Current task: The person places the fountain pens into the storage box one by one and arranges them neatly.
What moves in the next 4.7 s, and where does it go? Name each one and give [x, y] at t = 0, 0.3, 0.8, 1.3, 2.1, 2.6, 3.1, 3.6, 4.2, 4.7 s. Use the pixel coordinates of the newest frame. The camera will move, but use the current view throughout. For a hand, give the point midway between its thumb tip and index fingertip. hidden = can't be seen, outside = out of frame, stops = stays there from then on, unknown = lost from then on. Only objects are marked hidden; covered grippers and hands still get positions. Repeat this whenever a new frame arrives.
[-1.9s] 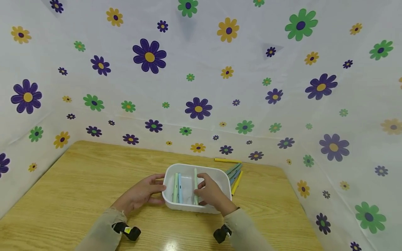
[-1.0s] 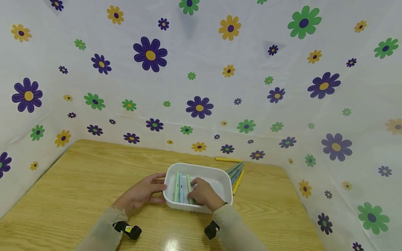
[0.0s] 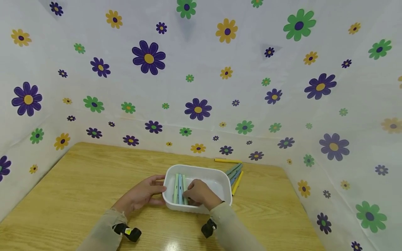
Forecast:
yellow fountain pen: [237, 183] [237, 183] [237, 183] [238, 184] [245, 191] [247, 192] [251, 196] stops
right hand: [188, 191] [198, 185] [244, 177] [241, 179] [245, 190] [247, 192] [251, 195] stops

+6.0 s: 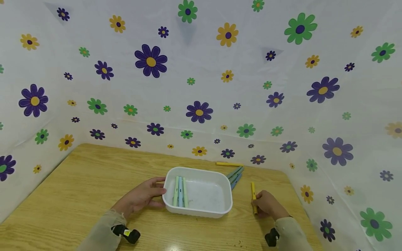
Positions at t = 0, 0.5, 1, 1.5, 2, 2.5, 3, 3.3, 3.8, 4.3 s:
yellow fountain pen: [254, 197] [255, 193] [254, 185] [255, 183] [256, 182] [256, 184] [258, 181] [255, 178] [246, 176] [226, 180]
right hand: [253, 199] [254, 194] [253, 186] [253, 179] [255, 178] [256, 178] [257, 175] [254, 173] [246, 171] [226, 173]

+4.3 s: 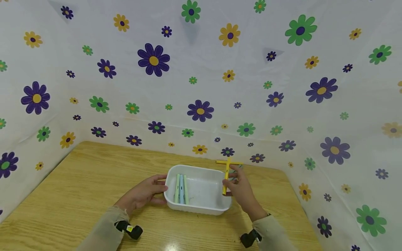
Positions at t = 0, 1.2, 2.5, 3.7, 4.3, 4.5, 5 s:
yellow fountain pen: [226, 178] [193, 190] stops
slate blue fountain pen: [236, 179] [236, 179] [236, 179] [236, 179] [235, 179] [235, 180] [240, 187]
right hand: [226, 171] [193, 187] [192, 189] [244, 168] [240, 175] [238, 176] [243, 181]

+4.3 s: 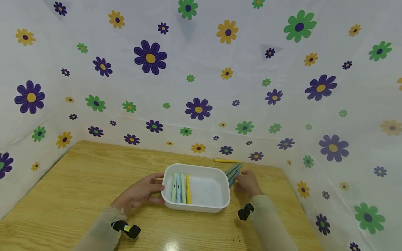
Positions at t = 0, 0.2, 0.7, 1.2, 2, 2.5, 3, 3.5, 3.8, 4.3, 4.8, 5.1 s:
slate blue fountain pen: [234, 178] [234, 178] [239, 186] [257, 197] [256, 199] [255, 191] [256, 185] [258, 180] [257, 178] [255, 175] [251, 173] [247, 172]
right hand: [239, 174] [236, 174] [242, 180] [256, 190] [253, 196] [254, 184] [256, 175] [258, 171] [256, 169] [255, 166] [250, 165] [246, 164]

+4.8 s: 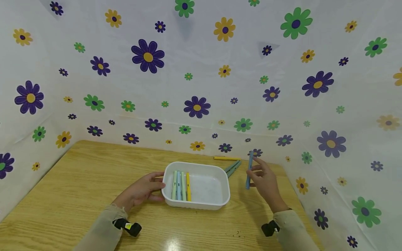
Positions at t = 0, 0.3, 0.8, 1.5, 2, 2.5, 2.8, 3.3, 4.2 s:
slate blue fountain pen: [249, 170] [245, 169] [238, 167] [212, 171] [199, 178] [197, 182] [193, 185] [193, 187] [192, 189]
right hand: [249, 162] [245, 161] [237, 160] [210, 166] [200, 171] [198, 174] [196, 179] stops

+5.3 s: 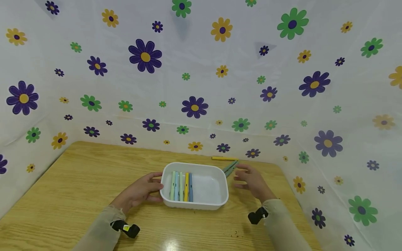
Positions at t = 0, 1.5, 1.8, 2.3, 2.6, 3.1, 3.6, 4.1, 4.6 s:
gray-green fountain pen: [231, 170] [232, 170] [234, 174] [247, 186] [251, 188] [249, 187] [256, 191] stops
right hand: [236, 167] [232, 172] [235, 175] [246, 186] [250, 186] [247, 184] [254, 188] [257, 189] [259, 182]

